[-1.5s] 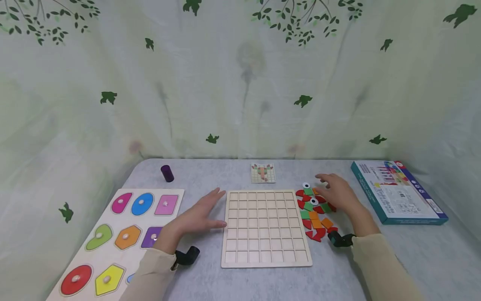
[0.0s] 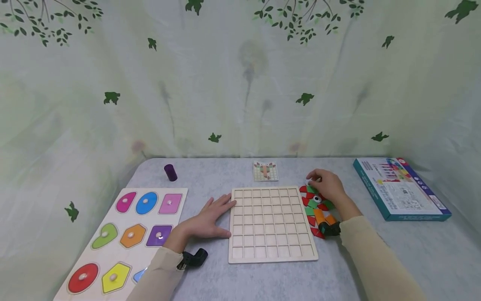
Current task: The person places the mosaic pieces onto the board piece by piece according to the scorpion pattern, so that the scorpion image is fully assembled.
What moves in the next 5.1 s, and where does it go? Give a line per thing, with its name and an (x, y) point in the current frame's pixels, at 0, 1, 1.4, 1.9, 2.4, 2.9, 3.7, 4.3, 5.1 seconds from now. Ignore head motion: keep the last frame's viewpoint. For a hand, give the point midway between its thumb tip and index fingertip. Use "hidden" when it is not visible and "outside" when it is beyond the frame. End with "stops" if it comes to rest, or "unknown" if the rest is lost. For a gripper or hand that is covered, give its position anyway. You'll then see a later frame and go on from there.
white round eye piece: (310, 181) (271, 185) (260, 190) (257, 193) stops
right hand: (301, 180) (263, 182) (251, 187) (247, 191) (247, 192) (250, 190) (274, 186) (294, 190) (309, 198)

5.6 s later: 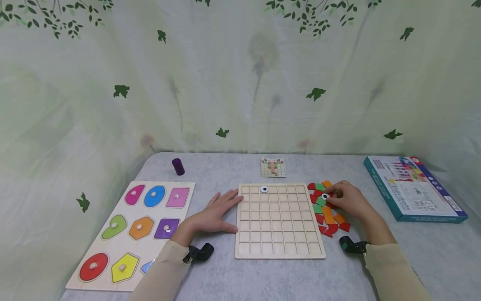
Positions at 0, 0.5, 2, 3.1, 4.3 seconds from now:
white round eye piece: (325, 196) (325, 196) (296, 188) (282, 189) (282, 189)
right hand: (318, 196) (317, 195) (287, 187) (274, 188) (275, 189)

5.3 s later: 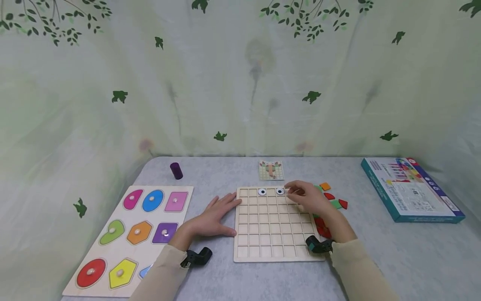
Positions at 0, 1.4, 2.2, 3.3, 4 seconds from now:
red quarter-circle piece: hidden (309, 189) (310, 188) (293, 188) (290, 190)
right hand: (280, 191) (301, 188) (302, 189) (287, 186) (284, 187)

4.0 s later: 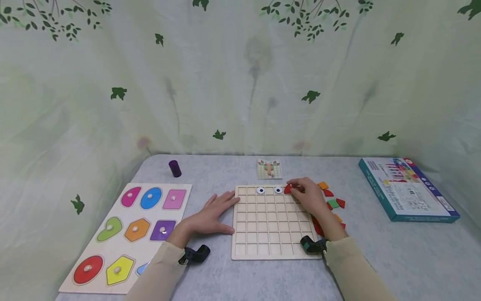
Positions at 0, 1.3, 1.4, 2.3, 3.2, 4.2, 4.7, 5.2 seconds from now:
right hand: (282, 186) (284, 187) (284, 187) (289, 185) (311, 189) stops

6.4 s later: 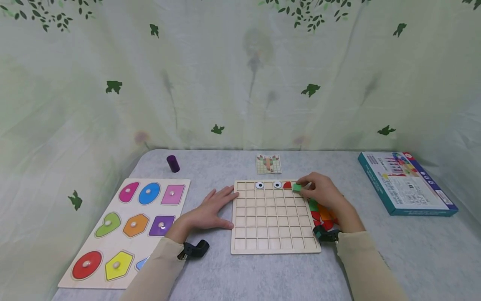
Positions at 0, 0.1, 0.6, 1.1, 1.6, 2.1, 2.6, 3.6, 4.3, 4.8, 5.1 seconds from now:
green square piece: (297, 187) (295, 189) (291, 191) stops
right hand: (291, 188) (289, 189) (286, 191) (284, 192) (283, 193) (284, 192) (300, 185) (317, 186) stops

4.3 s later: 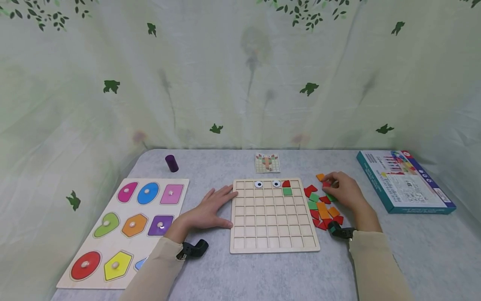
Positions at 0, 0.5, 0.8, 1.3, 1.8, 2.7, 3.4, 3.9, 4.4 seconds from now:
red quarter-circle piece: (326, 183) (327, 183) (325, 181) (316, 183) (306, 185) (297, 190) stops
right hand: (315, 185) (316, 184) (315, 181) (308, 181) (299, 184) (290, 188) stops

